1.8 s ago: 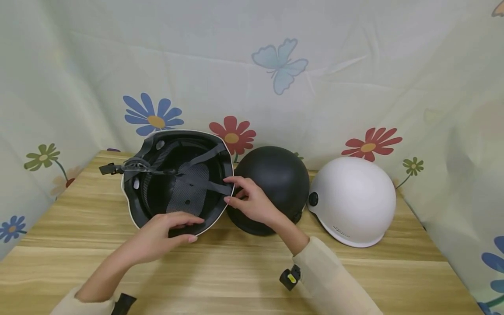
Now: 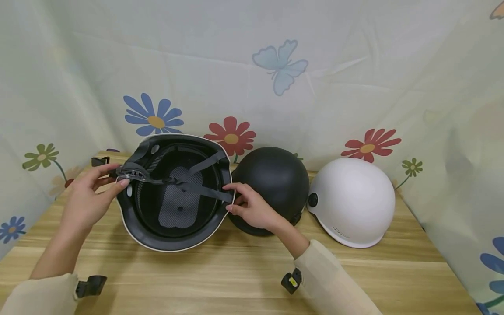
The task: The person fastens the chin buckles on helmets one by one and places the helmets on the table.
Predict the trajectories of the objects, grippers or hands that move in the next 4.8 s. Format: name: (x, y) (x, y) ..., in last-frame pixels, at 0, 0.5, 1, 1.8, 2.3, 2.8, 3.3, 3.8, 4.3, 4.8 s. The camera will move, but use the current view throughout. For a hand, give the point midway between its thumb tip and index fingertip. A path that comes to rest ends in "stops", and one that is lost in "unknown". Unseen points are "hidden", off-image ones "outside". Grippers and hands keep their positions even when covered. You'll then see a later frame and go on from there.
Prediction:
left hand: (122, 171) (129, 172) (126, 168) (118, 175) (116, 176) (116, 170) (116, 173) (120, 168) (131, 169) (133, 169)

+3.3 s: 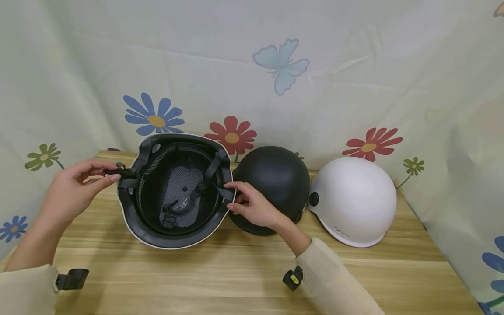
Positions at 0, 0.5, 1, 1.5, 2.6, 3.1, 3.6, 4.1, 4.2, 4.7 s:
white helmet with black lining and red chin buckle: (176, 191) (176, 191) (176, 190) (176, 191) (176, 191) (177, 191) (179, 192) (183, 197) stops
left hand: (117, 171) (121, 167) (132, 168) (133, 168) (128, 178) (128, 180) (128, 185) (133, 192) (133, 193) (134, 199)
right hand: (222, 197) (222, 197) (222, 196) (222, 196) (221, 191) (224, 179) (200, 197) (186, 215) (185, 216) (179, 218)

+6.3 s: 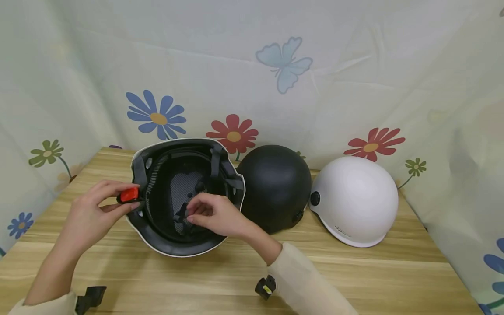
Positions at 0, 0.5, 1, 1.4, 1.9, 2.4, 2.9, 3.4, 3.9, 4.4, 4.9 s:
white helmet with black lining and red chin buckle: (186, 196) (184, 189) stops
left hand: (136, 197) (135, 191) (136, 190) (142, 190) (153, 193) (158, 195) (162, 197) (164, 199) (168, 200) (173, 203) (173, 206)
right hand: (186, 215) (203, 211) (211, 206) (214, 199) (217, 193) (219, 193) (218, 198) (216, 196) (204, 200) (196, 202) (195, 203)

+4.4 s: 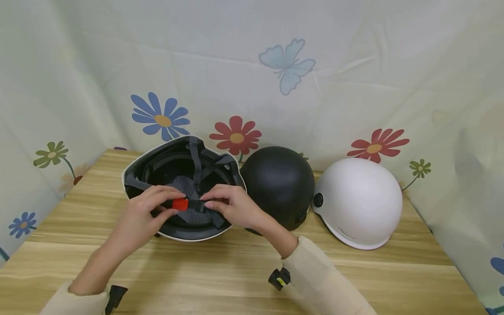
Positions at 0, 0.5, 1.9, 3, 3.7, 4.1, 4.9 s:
left hand: (177, 203) (177, 206) (174, 204) (175, 206) (177, 211) (167, 203) (145, 186)
right hand: (200, 203) (199, 203) (198, 207) (195, 206) (201, 207) (222, 199) (224, 213)

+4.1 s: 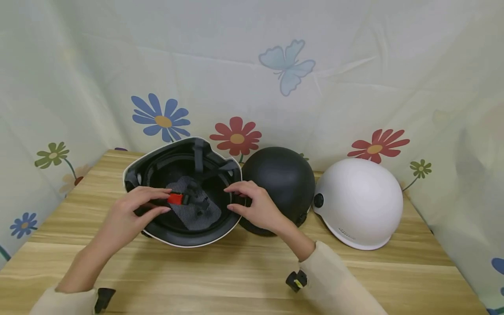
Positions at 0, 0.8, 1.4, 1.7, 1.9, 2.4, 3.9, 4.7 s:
white helmet with black lining and red chin buckle: (184, 191) (185, 192) (176, 185) (172, 184) (172, 184) (170, 185) (186, 181) (183, 180)
left hand: (167, 203) (145, 186) (193, 217) (196, 221) (193, 221) (192, 221) (158, 185) (154, 191)
right hand: (223, 199) (225, 213) (212, 209) (215, 209) (219, 202) (223, 198) (228, 203) (229, 204)

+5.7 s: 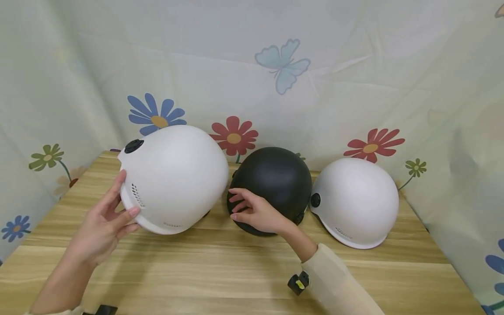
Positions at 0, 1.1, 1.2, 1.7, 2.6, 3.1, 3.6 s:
white helmet with black lining and red chin buckle: (174, 179) (172, 186) (174, 188) (180, 188) (182, 187) (183, 185) hidden
left hand: (131, 189) (136, 194) (137, 196) (145, 197) (149, 196) (149, 192) unknown
right hand: (226, 202) (221, 205) (219, 206) (216, 209) stops

